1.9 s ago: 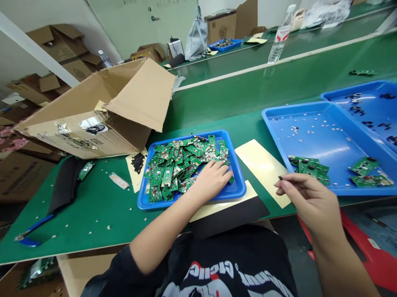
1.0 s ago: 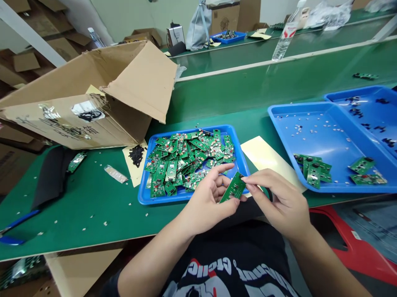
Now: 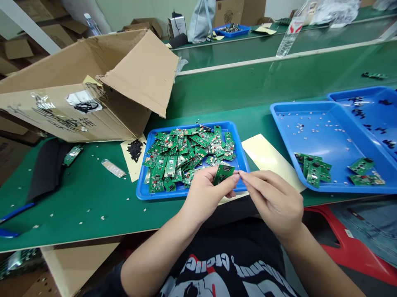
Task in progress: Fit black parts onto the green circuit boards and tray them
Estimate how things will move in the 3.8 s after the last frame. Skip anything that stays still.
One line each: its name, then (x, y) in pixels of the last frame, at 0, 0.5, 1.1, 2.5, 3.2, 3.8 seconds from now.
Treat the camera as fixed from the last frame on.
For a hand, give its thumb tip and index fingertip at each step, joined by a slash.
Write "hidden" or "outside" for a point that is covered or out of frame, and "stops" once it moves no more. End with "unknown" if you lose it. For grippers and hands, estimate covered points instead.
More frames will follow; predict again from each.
green circuit board: (224, 174) (224, 173) (228, 187) (239, 193) (238, 191) (241, 193)
thin black foam strip: (239, 173) (237, 172) (265, 174) (246, 176) stops
left hand: (244, 177)/(237, 186) (242, 176)/(234, 187) (237, 180)/(240, 174) (243, 176)/(241, 182) (246, 174)/(241, 181) (245, 177)/(247, 180)
right hand: (248, 183)/(236, 176) (245, 180)/(236, 177) (257, 176)/(254, 179) (250, 179)/(247, 187) stops

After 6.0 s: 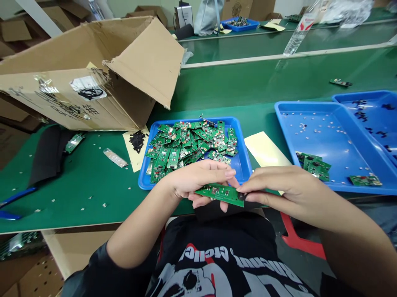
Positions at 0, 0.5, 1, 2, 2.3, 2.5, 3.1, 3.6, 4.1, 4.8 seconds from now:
green circuit board: (220, 195) (227, 169) (220, 166) (226, 171) (226, 171) (227, 172) (234, 160) (240, 175) (231, 181) (217, 189)
thin black foam strip: (241, 196) (246, 179) (237, 177) (234, 182) (235, 183) (234, 184) (239, 161) (256, 161) (269, 163) (243, 190)
left hand: (244, 173)/(235, 191) (226, 169)/(221, 154) (225, 188)/(232, 183) (228, 182)/(226, 181) (228, 184)/(226, 182) (229, 188)/(226, 186) (239, 174)/(237, 150) (240, 171)/(247, 145) (233, 167)/(240, 146) (229, 141)/(246, 141)
right hand: (247, 195)/(234, 196) (245, 183)/(238, 182) (247, 175)/(240, 184) (243, 185)/(244, 197) (246, 182)/(246, 195) (243, 181)/(244, 195) (243, 163)/(240, 171) (243, 160)/(248, 172) (261, 163)/(257, 169) (246, 183)/(239, 188)

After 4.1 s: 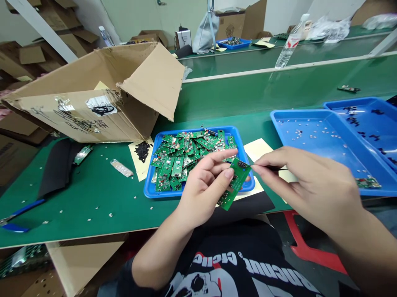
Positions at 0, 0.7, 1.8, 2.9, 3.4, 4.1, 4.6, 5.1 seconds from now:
green circuit board: (234, 185) (222, 193) (236, 159) (260, 173) (302, 166) hidden hidden hidden
green circuit board: hidden hidden hidden hidden hidden hidden (216, 157) (239, 178)
thin black foam strip: (267, 167) (245, 193) (286, 184) hidden (346, 216) (313, 200) (263, 183) (255, 171)
left hand: (236, 172)/(241, 153) (230, 149)/(246, 148) (243, 191)/(252, 181) (242, 182)/(249, 171) (293, 160)/(295, 159) (211, 162)/(210, 158) (216, 158)/(207, 157) (250, 184)/(244, 173)
right hand: (260, 168)/(257, 173) (247, 186)/(242, 191) (257, 178)/(254, 189) (276, 182)/(272, 192) (338, 197)/(342, 198) (294, 186)/(288, 180) (263, 181)/(260, 179) (257, 177)/(265, 148)

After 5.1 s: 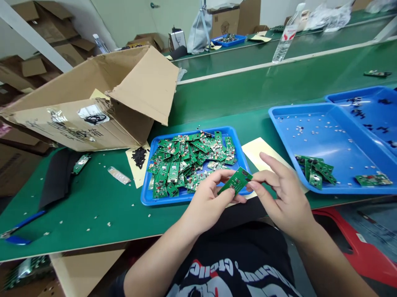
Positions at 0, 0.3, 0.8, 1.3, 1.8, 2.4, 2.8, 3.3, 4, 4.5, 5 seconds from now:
green circuit board: (234, 184) (240, 202) (250, 205) (254, 206) (251, 200) (248, 195) (234, 211) (231, 167) (224, 170) (230, 181) (234, 187)
thin black foam strip: (251, 177) (249, 182) (254, 184) (253, 182) (272, 189) (259, 183) (256, 208) (253, 189) (278, 189) (242, 194) (240, 194)
left hand: (246, 191)/(240, 178) (249, 196)/(243, 181) (252, 192)/(251, 183) (255, 192)/(247, 186) (252, 187)/(250, 185) (245, 183)/(258, 177) (251, 183)/(261, 165) (251, 203)/(243, 188) (244, 196)/(243, 191) (244, 200)/(239, 197) (225, 184)/(224, 185)
right hand: (253, 182)/(259, 153) (257, 189)/(254, 186) (261, 193)/(263, 204) (258, 192)/(257, 201) (256, 186)/(266, 191) (268, 186)/(255, 188) (267, 202)/(247, 209) (256, 185)/(249, 187) (262, 185)/(254, 193) (243, 197)/(251, 198) (246, 204)/(257, 219)

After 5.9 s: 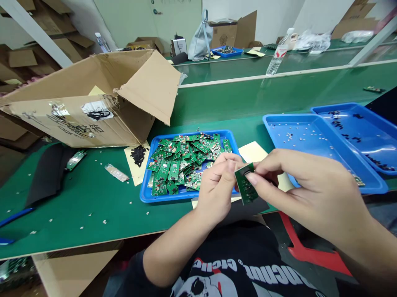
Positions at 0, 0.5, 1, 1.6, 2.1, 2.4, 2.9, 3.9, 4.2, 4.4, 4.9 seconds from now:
green circuit board: (247, 183) (237, 176) (231, 170) (230, 194) (231, 159) (233, 160) (254, 155) (239, 172) (241, 167) (251, 175) (285, 181)
thin black foam strip: (252, 169) (247, 163) (253, 163) (252, 195) (240, 175) (244, 179) (241, 173) (243, 170) (245, 168) (251, 177) (338, 148)
left hand: (237, 164)/(252, 178) (241, 166)/(248, 177) (244, 168)/(242, 163) (238, 169)/(242, 167) (249, 190)/(245, 171) (245, 187)/(246, 182) (253, 184)/(244, 160) (241, 179)/(256, 167) (241, 174)/(261, 157) (244, 170)/(261, 165) (284, 168)/(287, 169)
right hand: (256, 171)/(263, 186) (259, 167)/(256, 177) (264, 166)/(256, 170) (257, 189)/(246, 191) (246, 176)/(243, 180) (258, 178)/(249, 181) (255, 178)/(245, 186) (252, 178)/(251, 188) (255, 175)/(249, 181) (255, 173)/(251, 182) (334, 152)/(339, 146)

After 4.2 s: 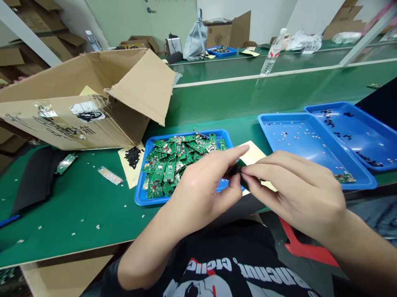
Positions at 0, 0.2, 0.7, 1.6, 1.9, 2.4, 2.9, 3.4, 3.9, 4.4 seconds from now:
green circuit board: (236, 168) (245, 176) (280, 180) hidden hidden hidden hidden hidden hidden hidden
thin black foam strip: (239, 169) (246, 178) (330, 147) (224, 160) hidden hidden hidden hidden hidden hidden
left hand: (236, 175)/(255, 158) (239, 171)/(256, 166) (278, 167)/(282, 168) (228, 165)/(223, 162) (165, 174)/(163, 169) (133, 158)/(129, 157) (195, 233)/(194, 220) (200, 233)/(199, 215) (201, 233)/(197, 212) (198, 230)/(200, 218)
right hand: (250, 175)/(244, 182) (250, 173)/(245, 183) (327, 151)/(331, 145) (237, 185)/(227, 167) (207, 182)/(211, 154) (222, 214)/(218, 216) (202, 222)/(196, 217) (204, 226)/(200, 224) (207, 228)/(200, 223) (200, 226)/(199, 231)

